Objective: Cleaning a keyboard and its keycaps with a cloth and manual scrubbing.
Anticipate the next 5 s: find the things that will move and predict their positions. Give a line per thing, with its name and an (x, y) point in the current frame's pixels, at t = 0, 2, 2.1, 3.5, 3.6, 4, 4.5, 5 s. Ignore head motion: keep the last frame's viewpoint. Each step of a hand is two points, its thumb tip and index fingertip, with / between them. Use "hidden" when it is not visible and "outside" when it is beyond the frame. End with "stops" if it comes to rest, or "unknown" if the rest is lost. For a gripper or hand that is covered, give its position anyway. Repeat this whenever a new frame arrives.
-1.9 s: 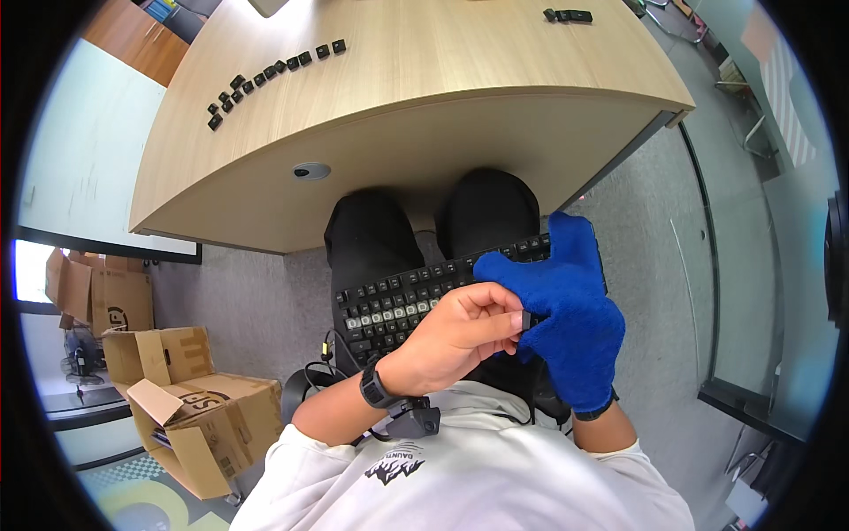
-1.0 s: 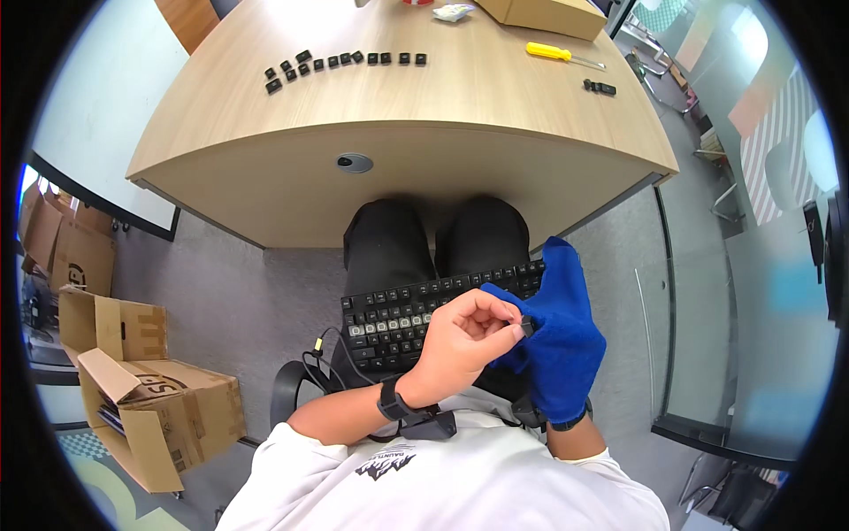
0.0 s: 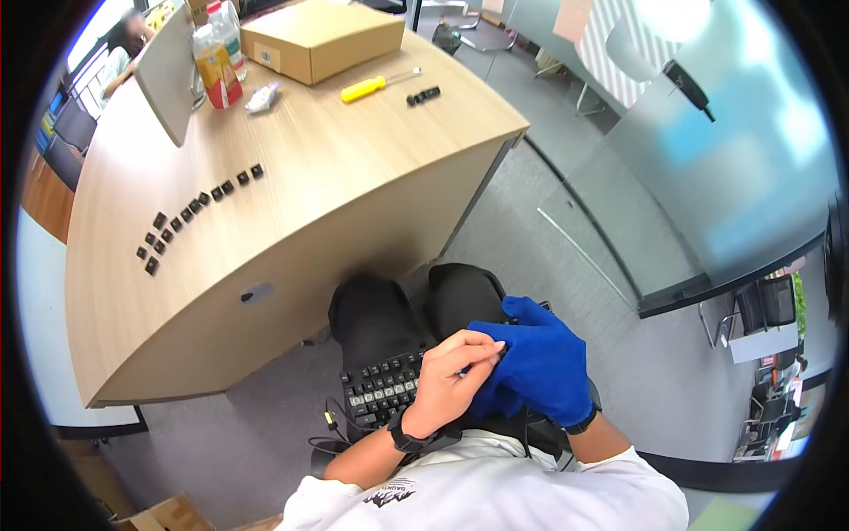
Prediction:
blue cloth: (536, 361) (568, 330) (566, 331) (558, 331) (556, 333) (534, 342) (531, 341) (557, 329)
black keyboard: (444, 365) (473, 351) (471, 352) (475, 348) (469, 349) (448, 362) (447, 360) (480, 348)
small black keycap: (503, 349) (459, 360) (458, 360) (458, 364) (463, 361) hidden hidden hidden
small black keycap: (411, 100) (411, 100) (411, 100) (411, 100) (411, 100) (411, 100) (374, 94) (528, 327)
left hand: (492, 357)/(500, 346) (455, 370)/(459, 361) (455, 370)/(459, 361) (455, 373)/(455, 366) (458, 373)/(459, 364) (474, 143)/(465, 132) (379, 99)/(363, 97) (531, 338)/(530, 323)
right hand: (496, 361)/(490, 329) (548, 311)/(549, 300) (546, 311)/(547, 300) (536, 317)/(544, 297) (535, 321)/(539, 303) (519, 323)/(525, 306) (522, 326)/(525, 308) (543, 321)/(547, 294)

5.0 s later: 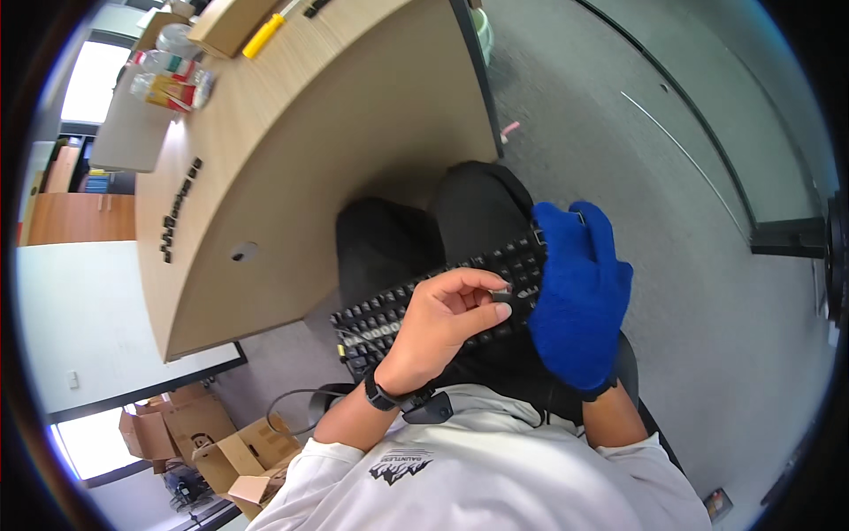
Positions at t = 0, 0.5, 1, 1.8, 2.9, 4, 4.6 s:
blue cloth: (580, 295) (558, 313) (561, 310) (559, 307) (569, 301) stops
black keyboard: (458, 299) (458, 299) (458, 299) (458, 299) (448, 318) stops
small black keycap: (501, 296) (510, 324) (517, 327) (516, 313) (450, 310) (449, 327) (450, 325)
left hand: (504, 314)/(506, 290) (506, 325)/(514, 300) (515, 326)/(520, 296) (514, 324)/(505, 297) (444, 317)/(448, 302) (448, 337)/(453, 328) (451, 337)/(450, 328)
right hand: (560, 277)/(569, 236) (511, 305)/(520, 287) (517, 321)/(520, 306) (525, 303)/(518, 280) (541, 288)/(536, 270) (539, 284)/(541, 276) (541, 280)/(534, 274)

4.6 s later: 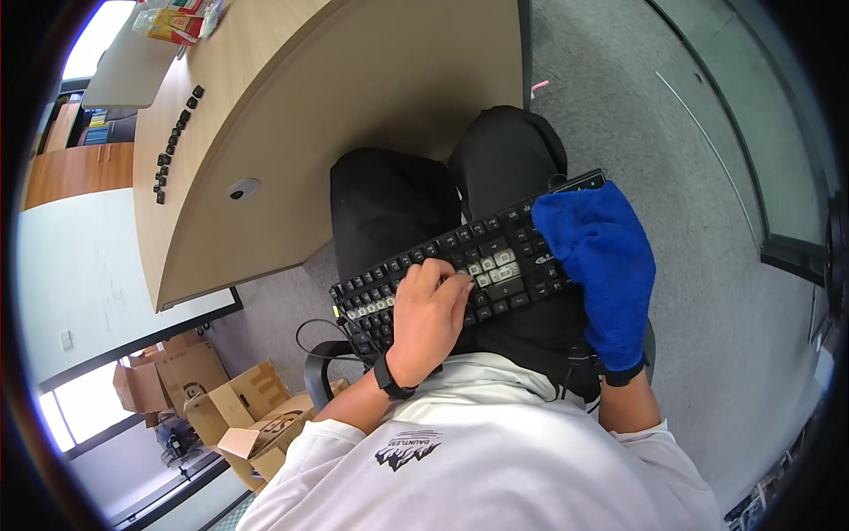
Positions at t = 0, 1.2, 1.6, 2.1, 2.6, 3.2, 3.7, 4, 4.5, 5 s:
blue cloth: (602, 263) (601, 257) (601, 260) (592, 272) (589, 282) (587, 282) (595, 281) (591, 283) (591, 276) (601, 271)
small black keycap: hidden outside outside (541, 275) (549, 289) (540, 300) (544, 296) (550, 287) (551, 289) (474, 260)
left hand: (467, 292)/(467, 282) outside outside (534, 286)/(532, 278) (539, 281)/(540, 273) (541, 299)/(538, 283) (532, 294)/(526, 272) (539, 289)/(538, 280) (532, 306)/(547, 291) (464, 273)/(467, 253)
right hand: (579, 238)/(570, 231) (570, 236)/(573, 232) (566, 239)/(568, 232) (552, 247)/(569, 189) (550, 261)/(567, 234) (537, 276)/(557, 254) (538, 276)/(551, 260) (543, 276)/(546, 255) (548, 274)/(554, 259) (568, 247)/(573, 246)

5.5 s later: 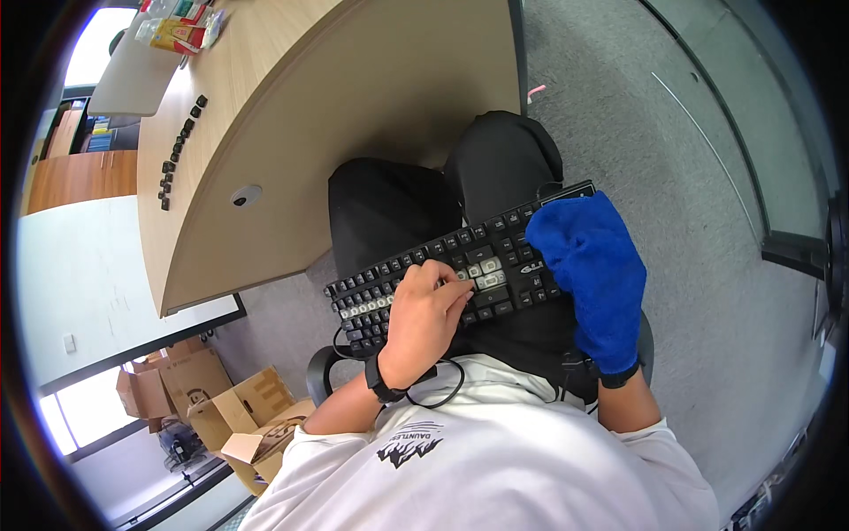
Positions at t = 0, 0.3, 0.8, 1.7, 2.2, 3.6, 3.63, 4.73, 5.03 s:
wide black keycap: hidden hidden hidden outside (501, 222) (550, 273) (551, 273) (523, 267) (526, 262)
left hand: (463, 296)/(469, 283) (462, 298)/(466, 288) (463, 290)/(458, 283) outside (484, 236)/(486, 220) (530, 271)/(533, 274) (530, 269)/(534, 270) (519, 273)/(526, 252) (525, 276)/(531, 252)
right hand: (556, 250)/(562, 238) (552, 247)/(554, 232) (548, 246)/(555, 221) (545, 235)/(550, 220) (559, 229)/(556, 187) (563, 259)/(545, 241) (559, 258)/(542, 238) (534, 264)/(542, 252) (541, 255)/(547, 244)

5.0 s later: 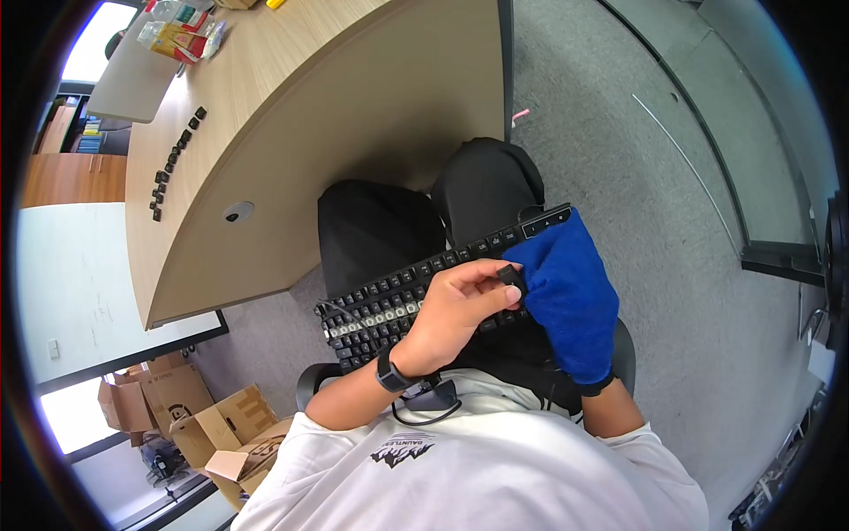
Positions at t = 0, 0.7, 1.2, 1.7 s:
wide black keycap: (512, 280) (520, 289) (525, 299) (518, 286)
left hand: (511, 293)/(516, 271) (516, 304)/(527, 289) (524, 314)/(529, 291) (509, 296)/(510, 272)
right hand: (526, 274)/(532, 263) (526, 286)/(527, 285) (526, 290)/(530, 283) (537, 283)/(532, 270)

